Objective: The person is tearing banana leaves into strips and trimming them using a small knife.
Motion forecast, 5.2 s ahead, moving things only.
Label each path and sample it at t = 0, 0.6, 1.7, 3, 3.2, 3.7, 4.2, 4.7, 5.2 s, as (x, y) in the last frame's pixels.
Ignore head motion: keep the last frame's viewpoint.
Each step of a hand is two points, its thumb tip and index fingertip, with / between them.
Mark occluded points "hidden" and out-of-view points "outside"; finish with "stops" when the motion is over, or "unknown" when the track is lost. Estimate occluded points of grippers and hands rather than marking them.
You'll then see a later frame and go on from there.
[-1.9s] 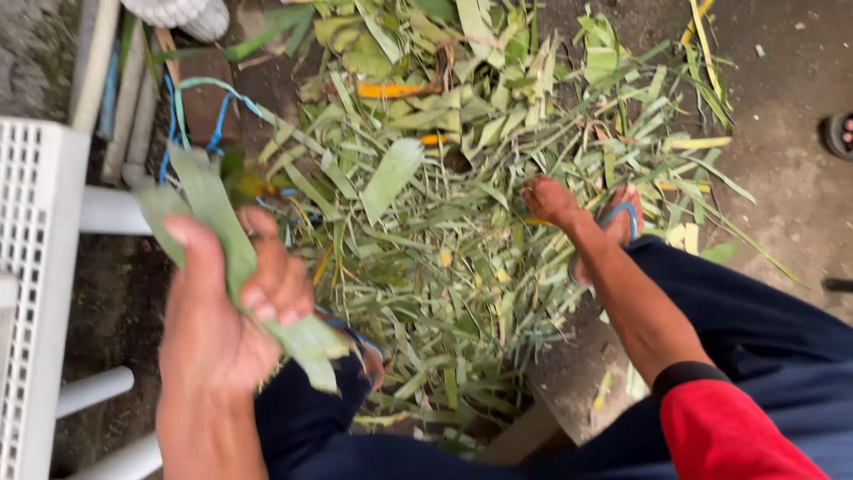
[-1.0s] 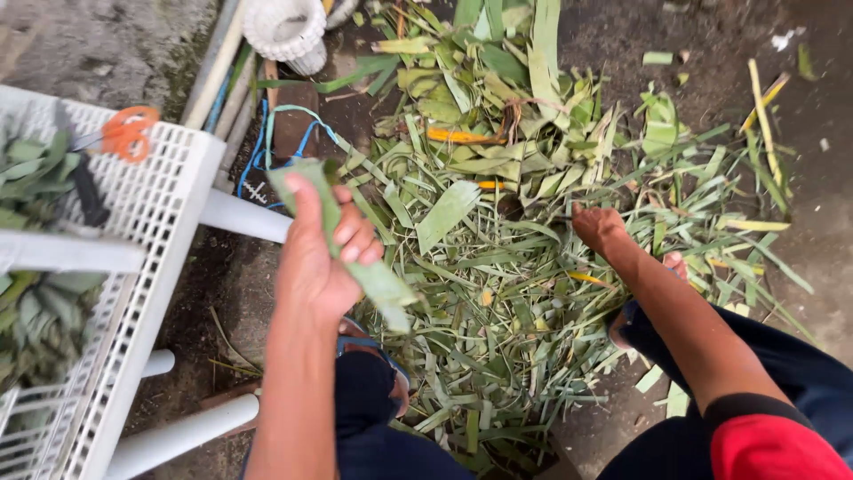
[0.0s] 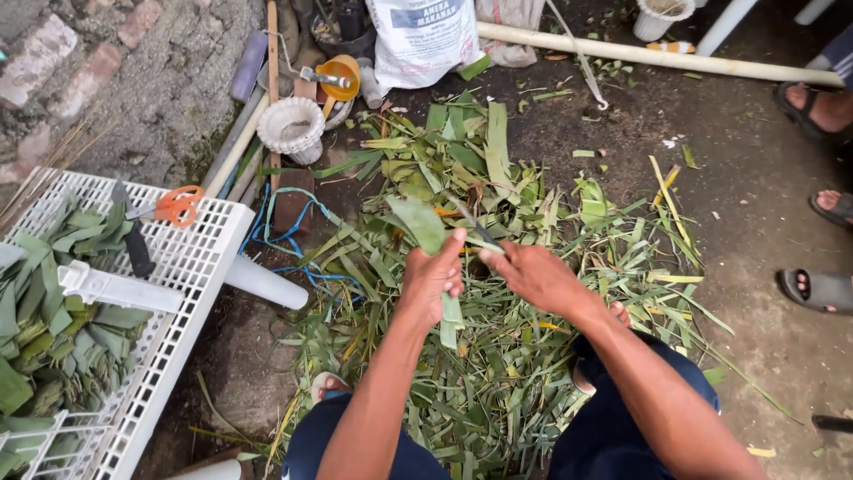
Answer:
small black-handled knife: (481, 232) (452, 246) (462, 255) (479, 265) (480, 267) (488, 265) (489, 260) (484, 275) (479, 257)
bunch of long banana leaf strips: (432, 247) (410, 227) (381, 249) (411, 239) (414, 242) (416, 241) (424, 244) (427, 233) (413, 225)
left hand: (459, 233)/(468, 252) (436, 231)/(441, 243) (350, 205)/(388, 212) (367, 205)/(412, 204) (371, 207)/(418, 206) (371, 210)/(417, 207) (394, 201)/(425, 207) (402, 201)/(433, 203) (390, 205)/(421, 214)
right hand: (489, 257)/(503, 271) (471, 264)/(501, 288) (449, 279)/(442, 270) (445, 284)/(457, 258) (447, 283)/(459, 253) (449, 283)/(454, 263) (450, 274)/(460, 259) (451, 300)/(459, 264) (455, 267)/(457, 256)

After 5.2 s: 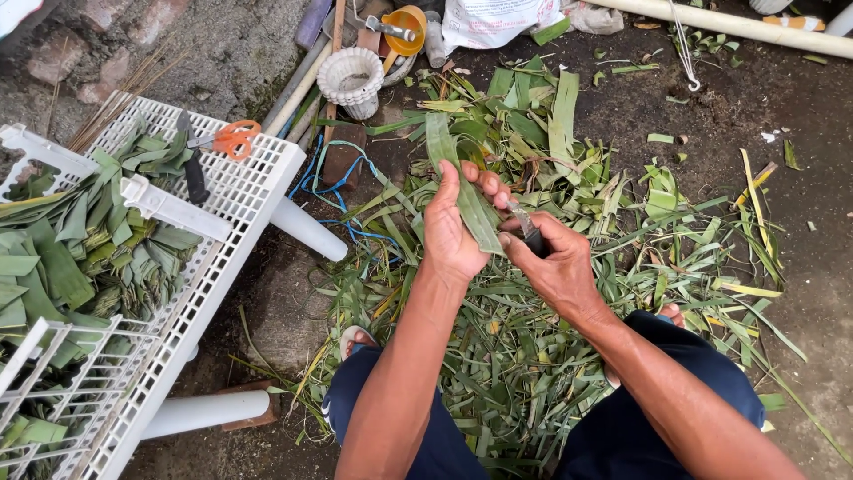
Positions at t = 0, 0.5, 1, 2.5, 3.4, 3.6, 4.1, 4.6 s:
small black-handled knife: (528, 231) (522, 230) (530, 230) (577, 200) (541, 234) (558, 216) (574, 204) (576, 208)
bunch of long banana leaf strips: (461, 187) (465, 169) (466, 199) (468, 166) (449, 174) (455, 176) (465, 171) (464, 170)
left hand: (439, 162)/(471, 176) (458, 164)/(489, 181) (434, 165)/(469, 174) (498, 178)/(491, 136) (488, 175)/(474, 147) (494, 177)/(477, 147) (510, 181)/(487, 146) (515, 183)/(492, 145)
right hand: (499, 238)/(504, 227) (504, 240)/(505, 239) (506, 241)/(507, 242) (540, 210)/(536, 188) (523, 221)/(519, 215) (528, 208)/(523, 212) (533, 204)/(535, 204) (530, 207)/(535, 206)

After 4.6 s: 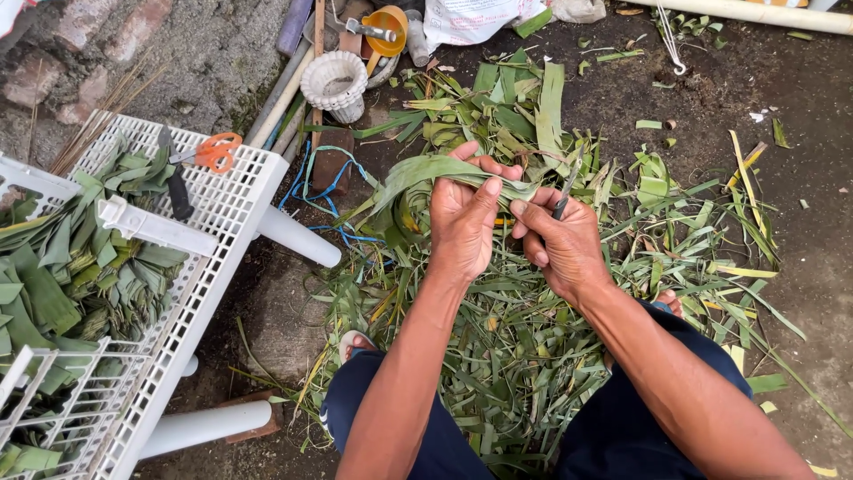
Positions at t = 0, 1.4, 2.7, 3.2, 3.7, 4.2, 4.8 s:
small black-handled knife: (561, 203) (551, 205) (551, 249) (554, 254) (545, 276) (545, 258) (564, 246)
bunch of long banana leaf strips: (446, 171) (448, 171) (443, 211) (448, 216) (469, 201) (457, 191) (460, 198)
left hand: (498, 181)/(473, 144) (474, 178)/(473, 143) (490, 236)/(476, 192) (478, 228)/(476, 194) (502, 215)/(506, 188) (506, 219)/(499, 181) (499, 229)/(491, 173)
right hand: (515, 205)/(521, 203) (515, 219)/(521, 215) (516, 249)/(519, 257) (572, 257)/(539, 263) (567, 261)/(532, 287) (564, 238)/(525, 258) (528, 239)/(524, 249)

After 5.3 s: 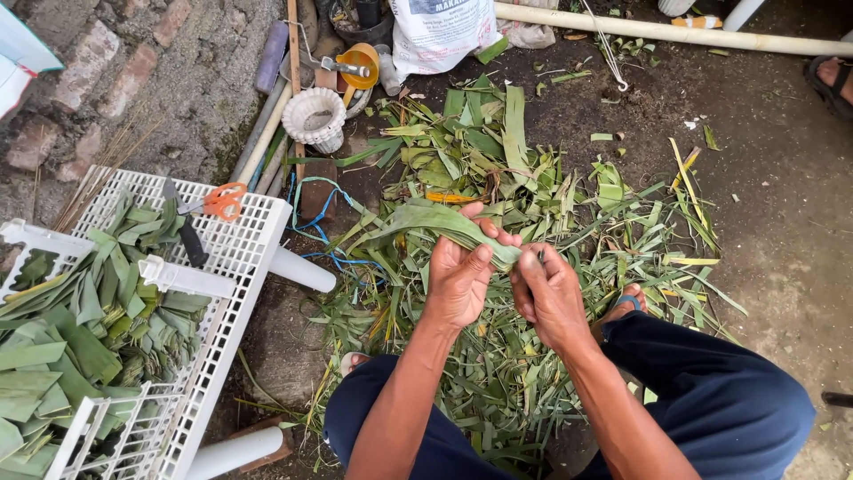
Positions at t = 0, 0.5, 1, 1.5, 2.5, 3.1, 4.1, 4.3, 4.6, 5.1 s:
small black-handled knife: (540, 257) (536, 272) (546, 267) (551, 271) (527, 282) (553, 278) (513, 305) (518, 304) (522, 293) (548, 249)
bunch of long banana leaf strips: (450, 224) (449, 224) (456, 226) (460, 228) (450, 235) (476, 236) (445, 225) (450, 228) (464, 223) (495, 229)
left hand: (491, 248)/(479, 206) (485, 243)/(476, 206) (503, 261)/(492, 213) (505, 262)/(496, 214) (459, 231)/(463, 217) (491, 247)/(501, 244) (447, 226)/(468, 220) (453, 228)/(474, 221) (466, 231)/(485, 231) (493, 240)/(513, 243)
right hand: (526, 255)/(519, 262) (553, 274)/(528, 283) (529, 264)/(518, 254) (532, 263)/(523, 262) (497, 275)/(501, 275) (526, 278)/(524, 272) (482, 307)/(486, 298) (486, 305)/(491, 301) (511, 306)/(500, 303) (543, 231)/(519, 243)

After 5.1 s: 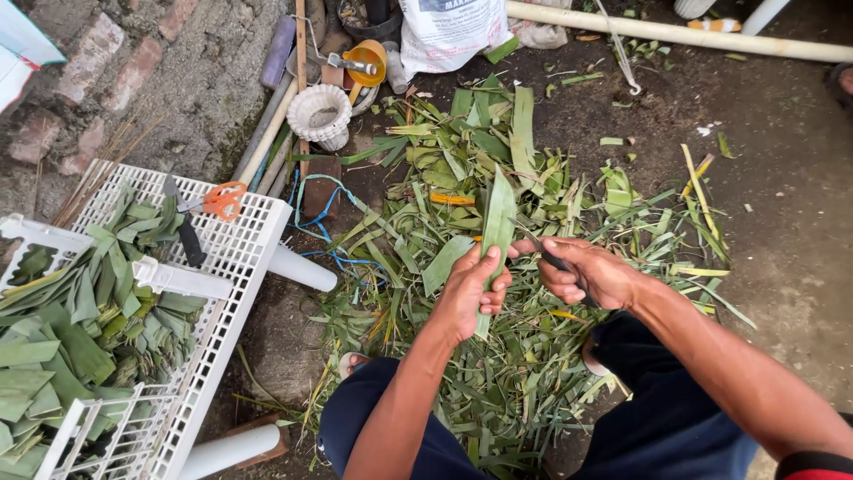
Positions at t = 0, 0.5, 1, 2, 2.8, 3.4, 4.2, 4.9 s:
small black-handled knife: (550, 259) (559, 266) (544, 272) (543, 267) (543, 271) (543, 271) (541, 270) (530, 271)
bunch of long banana leaf strips: (497, 237) (511, 255) (520, 257) (518, 251) (518, 251) (518, 249) (516, 251) (489, 335)
left hand: (494, 249)/(515, 252) (507, 262)/(524, 268) (516, 266)/(525, 271) (492, 244)/(529, 269) (505, 262)/(523, 276) (503, 260)/(524, 281) (494, 253)/(522, 282) (512, 277)/(502, 281)
right hand: (546, 241)/(521, 251) (563, 256)/(537, 247) (550, 268)/(531, 247) (546, 264)/(526, 241) (544, 267)/(525, 243) (544, 267)/(524, 243) (542, 271)/(518, 244) (538, 279)/(502, 245)

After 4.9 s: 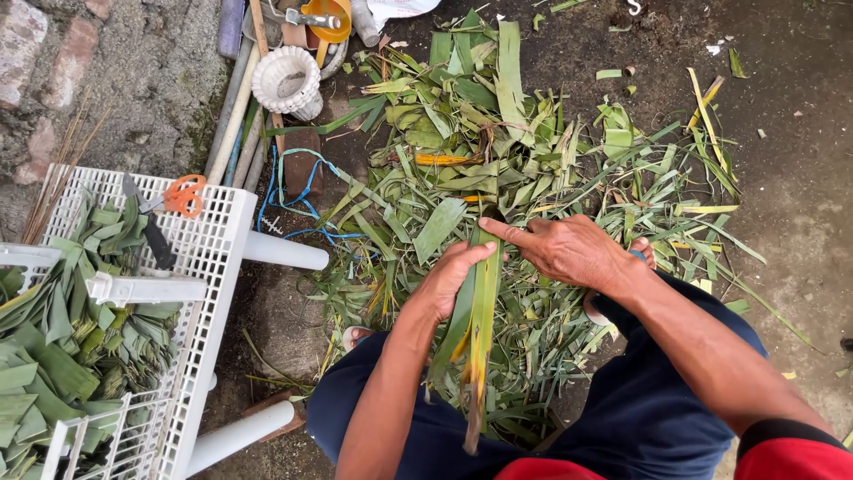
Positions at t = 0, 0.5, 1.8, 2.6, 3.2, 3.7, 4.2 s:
small black-handled knife: (513, 237) (518, 242) (541, 237) (501, 229) hidden hidden hidden
bunch of long banana leaf strips: (477, 307) (477, 312) (443, 345) (496, 270) (563, 250) (623, 198) (614, 161)
short cut banana leaf pieces: hidden hidden hidden hidden (443, 231) (343, 276) outside
left hand: (497, 244)/(490, 247) (503, 262)/(480, 250) (497, 298)/(507, 290) (464, 220)/(465, 213) (421, 209)/(453, 193) (324, 260)/(319, 234) outside
right hand: (523, 245)/(481, 213) (536, 251)/(505, 205) (568, 255)/(532, 193) (475, 249)/(481, 245) (533, 215)/(551, 204) (604, 179)/(619, 180) (581, 177)/(600, 182)

